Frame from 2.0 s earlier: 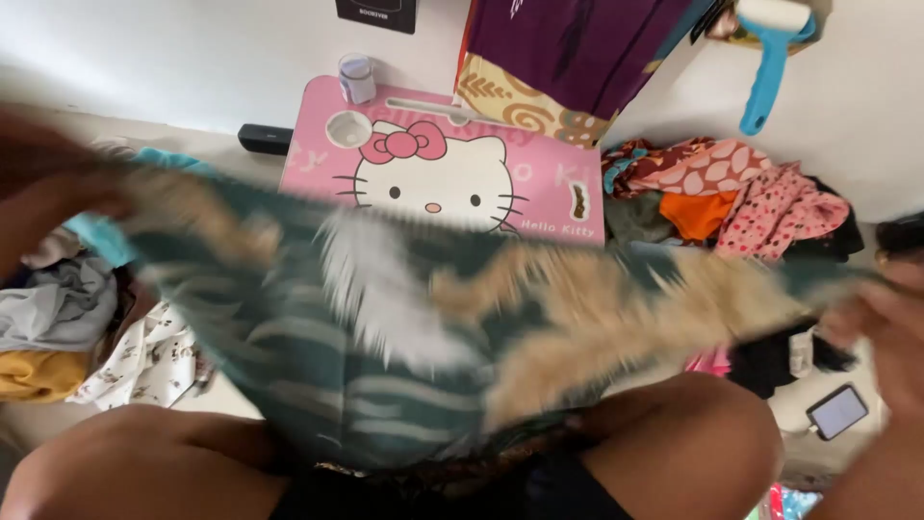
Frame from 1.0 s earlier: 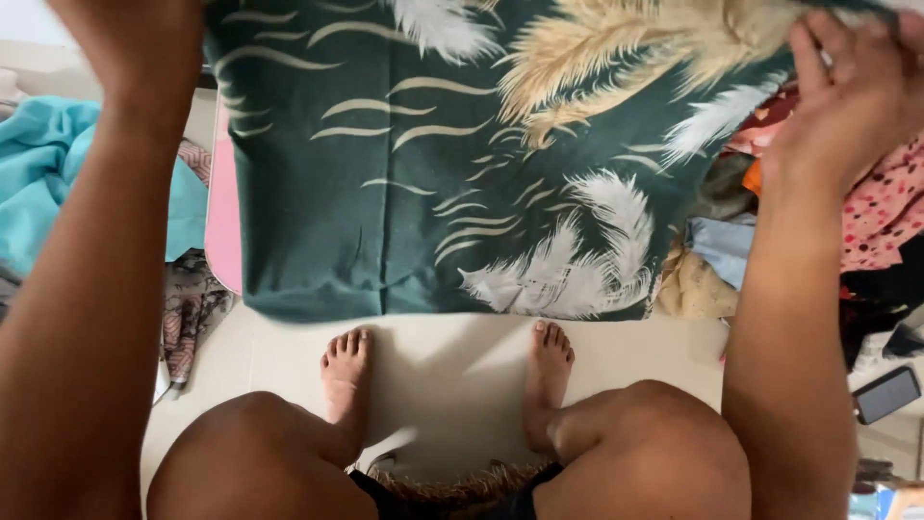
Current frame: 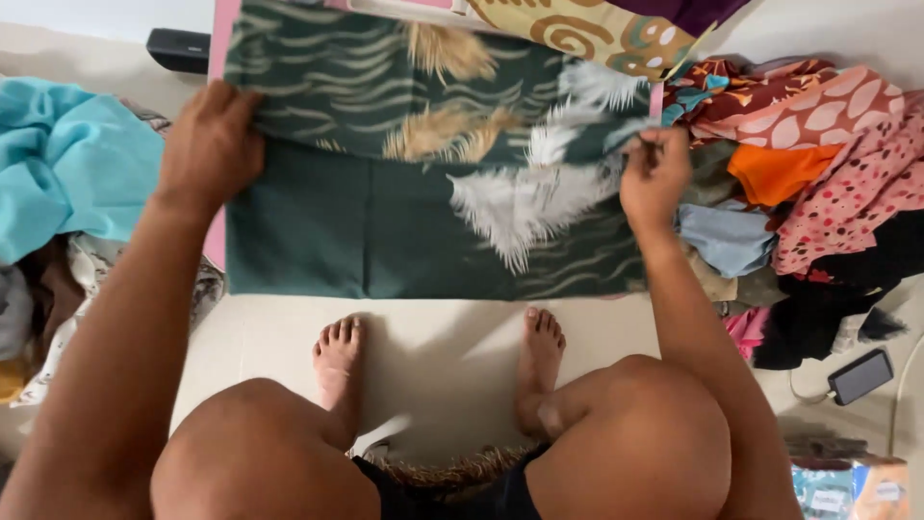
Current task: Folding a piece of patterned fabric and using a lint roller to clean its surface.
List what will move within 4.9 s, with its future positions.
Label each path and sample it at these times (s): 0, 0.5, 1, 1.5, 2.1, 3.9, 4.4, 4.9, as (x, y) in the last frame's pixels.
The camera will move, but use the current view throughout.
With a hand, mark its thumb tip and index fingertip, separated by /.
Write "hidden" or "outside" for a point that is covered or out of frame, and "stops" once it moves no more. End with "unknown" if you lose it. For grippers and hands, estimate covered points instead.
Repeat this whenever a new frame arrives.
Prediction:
green feather-patterned fabric: (440, 162) (433, 159) (441, 185) (445, 202) (438, 192) (438, 198) (438, 214) (431, 293)
left hand: (245, 131)/(258, 96) (201, 159)/(206, 145) (209, 229)/(215, 221) (160, 212)/(162, 207) (214, 272)/(217, 264) (269, 286)/(271, 244) (219, 303)/(233, 278) outside
right hand: (639, 147)/(644, 139) (695, 189)/(707, 180) (669, 237)/(676, 228) (745, 228)/(761, 221) (662, 289)/(668, 277) (590, 299)/(602, 264) (643, 301)/(631, 273) (909, 293)/(914, 269)

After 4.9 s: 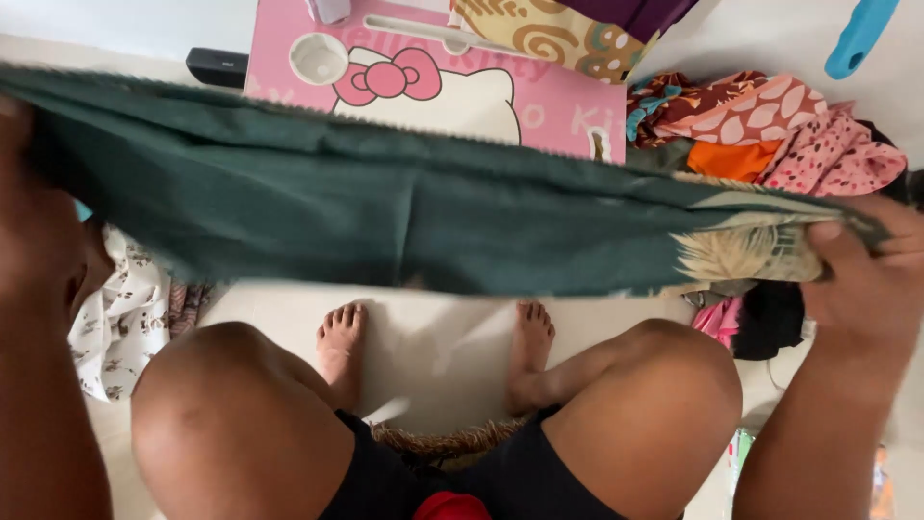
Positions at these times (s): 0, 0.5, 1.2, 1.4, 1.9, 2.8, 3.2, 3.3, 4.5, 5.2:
green feather-patterned fabric: (433, 214) (445, 179) (441, 191) (447, 183) (450, 182) (455, 61) (449, 147) (448, 148) (433, 164) (433, 164)
left hand: (8, 111)/(58, 83) (272, 81)/(272, 73) (283, 84)/(282, 68) (258, 65)/(259, 55) (48, 95)/(30, 48) (138, 44)/(107, 1) (255, 220)/(264, 209) (249, 221)/(260, 214) (460, 177)/(456, 133) (455, 139)/(458, 96)
right hand: (829, 234)/(832, 215) (624, 145)/(627, 135) (622, 151)/(627, 136) (666, 152)/(672, 140) (872, 224)/(883, 214) (795, 145)/(802, 128) (614, 250)/(614, 245) (616, 251)/(615, 246) (469, 173)/(482, 132) (493, 145)/(515, 110)

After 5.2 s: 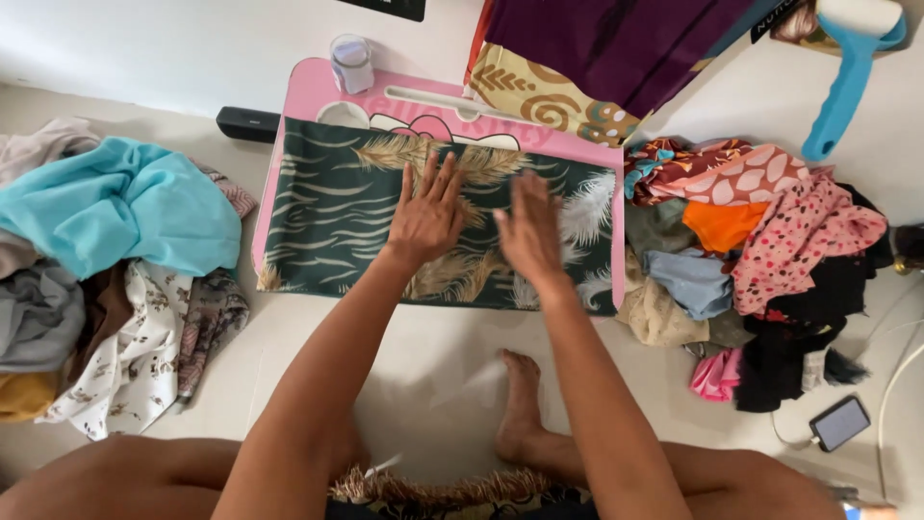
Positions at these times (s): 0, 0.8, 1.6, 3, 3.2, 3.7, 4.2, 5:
blue lint roller: (852, 65) (852, 65) (852, 65) (852, 65) (852, 65) (852, 65) (876, 62) (461, 241)
left hand: (460, 203)/(463, 166) (384, 167)/(367, 126) (397, 176)/(384, 135) (335, 213)/(301, 178) (335, 222)/(301, 186) (332, 227)/(296, 190) (334, 231)/(296, 194) (335, 220)/(300, 185)
right hand: (495, 208)/(514, 178) (512, 189)/(545, 159) (535, 197)/(572, 168) (558, 236)/(592, 208) (561, 241)/(591, 214) (800, 196)/(778, 197) (835, 102)/(836, 97) (491, 253)/(486, 236)

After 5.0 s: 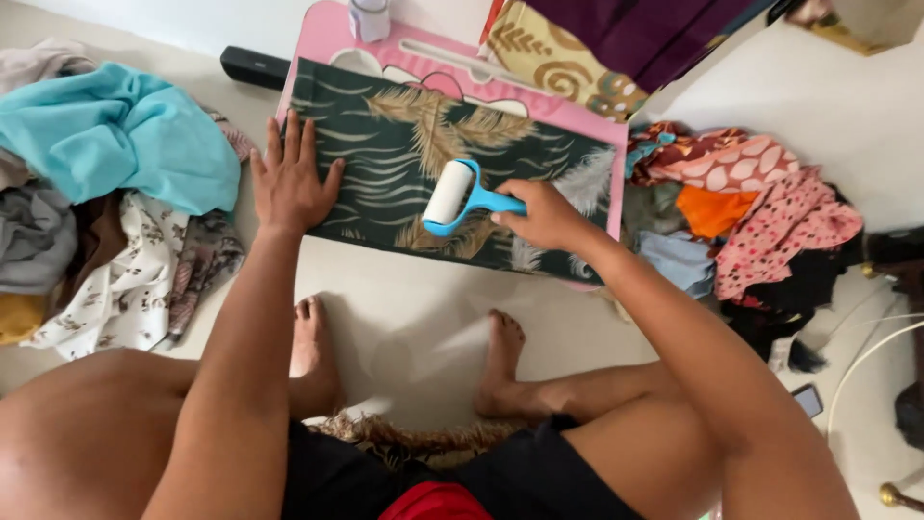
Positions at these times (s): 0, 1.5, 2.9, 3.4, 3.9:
blue lint roller: (471, 199) (606, 196) (436, 107) (318, 165) (331, 176)
left hand: (340, 165)/(306, 123) (476, 180)/(471, 129) (452, 268)/(471, 220) (439, 209)/(426, 154) (445, 233)/(419, 162)
right hand: (498, 216)/(494, 199) (631, 225)/(626, 201) (470, 157)/(474, 113) (355, 184)/(347, 157) (337, 161)/(335, 134)

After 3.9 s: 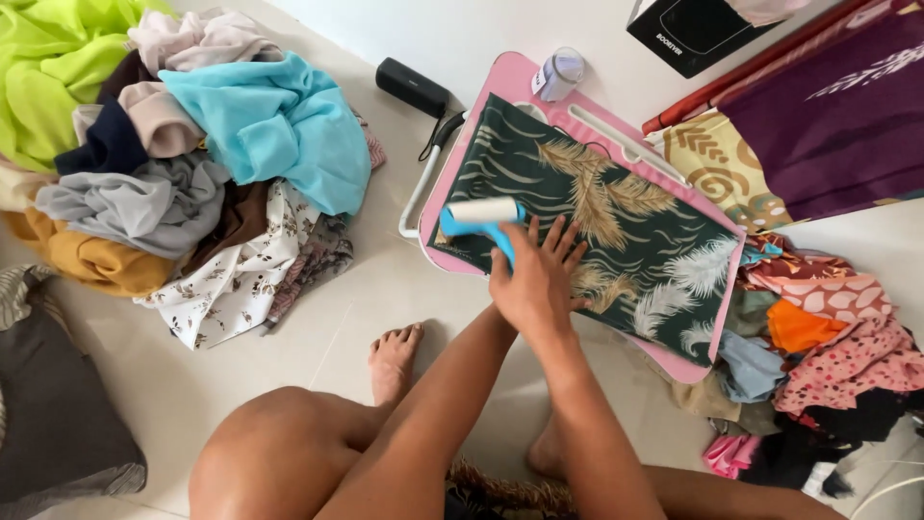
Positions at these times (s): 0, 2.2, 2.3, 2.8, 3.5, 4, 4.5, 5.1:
blue lint roller: (491, 225) (590, 183) (609, 166) (629, 187) (619, 224) (709, 298) (588, 246) (712, 311)
left hand: (566, 299)/(551, 222) (560, 227)/(556, 185) (530, 185)/(526, 146) (497, 170)/(488, 126) (490, 178)/(480, 133) (483, 174)/(469, 128) (440, 218)/(446, 164) (440, 231)/(458, 160)
right hand: (489, 208)/(491, 181) (598, 226)/(615, 189) (616, 204)/(627, 175) (659, 205)/(652, 181) (653, 247)/(650, 223) (736, 325)/(735, 301) (616, 274)/(612, 247) (743, 336)/(738, 312)

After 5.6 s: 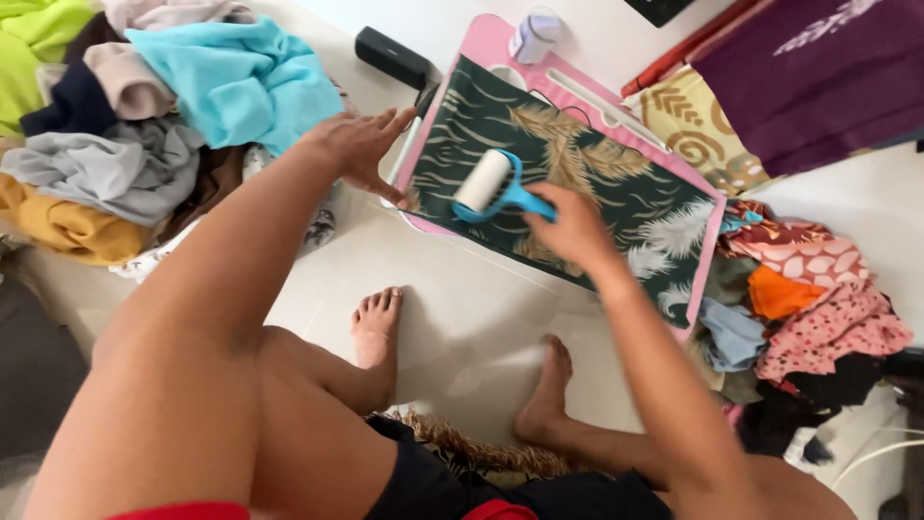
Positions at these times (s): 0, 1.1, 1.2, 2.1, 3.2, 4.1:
blue lint roller: (501, 191) (480, 155) (468, 183) (445, 190) (445, 100) (436, 150)
left hand: (407, 211)/(412, 107) (442, 235)/(437, 210) (443, 250)/(439, 225) (425, 269)/(429, 242) (427, 264)/(438, 230) (420, 298)/(455, 244)
right hand: (532, 222)/(527, 194) (486, 184)/(495, 165) (471, 208)/(481, 190) (439, 209)/(455, 200) (449, 120)/(462, 112) (428, 164)/(449, 158)

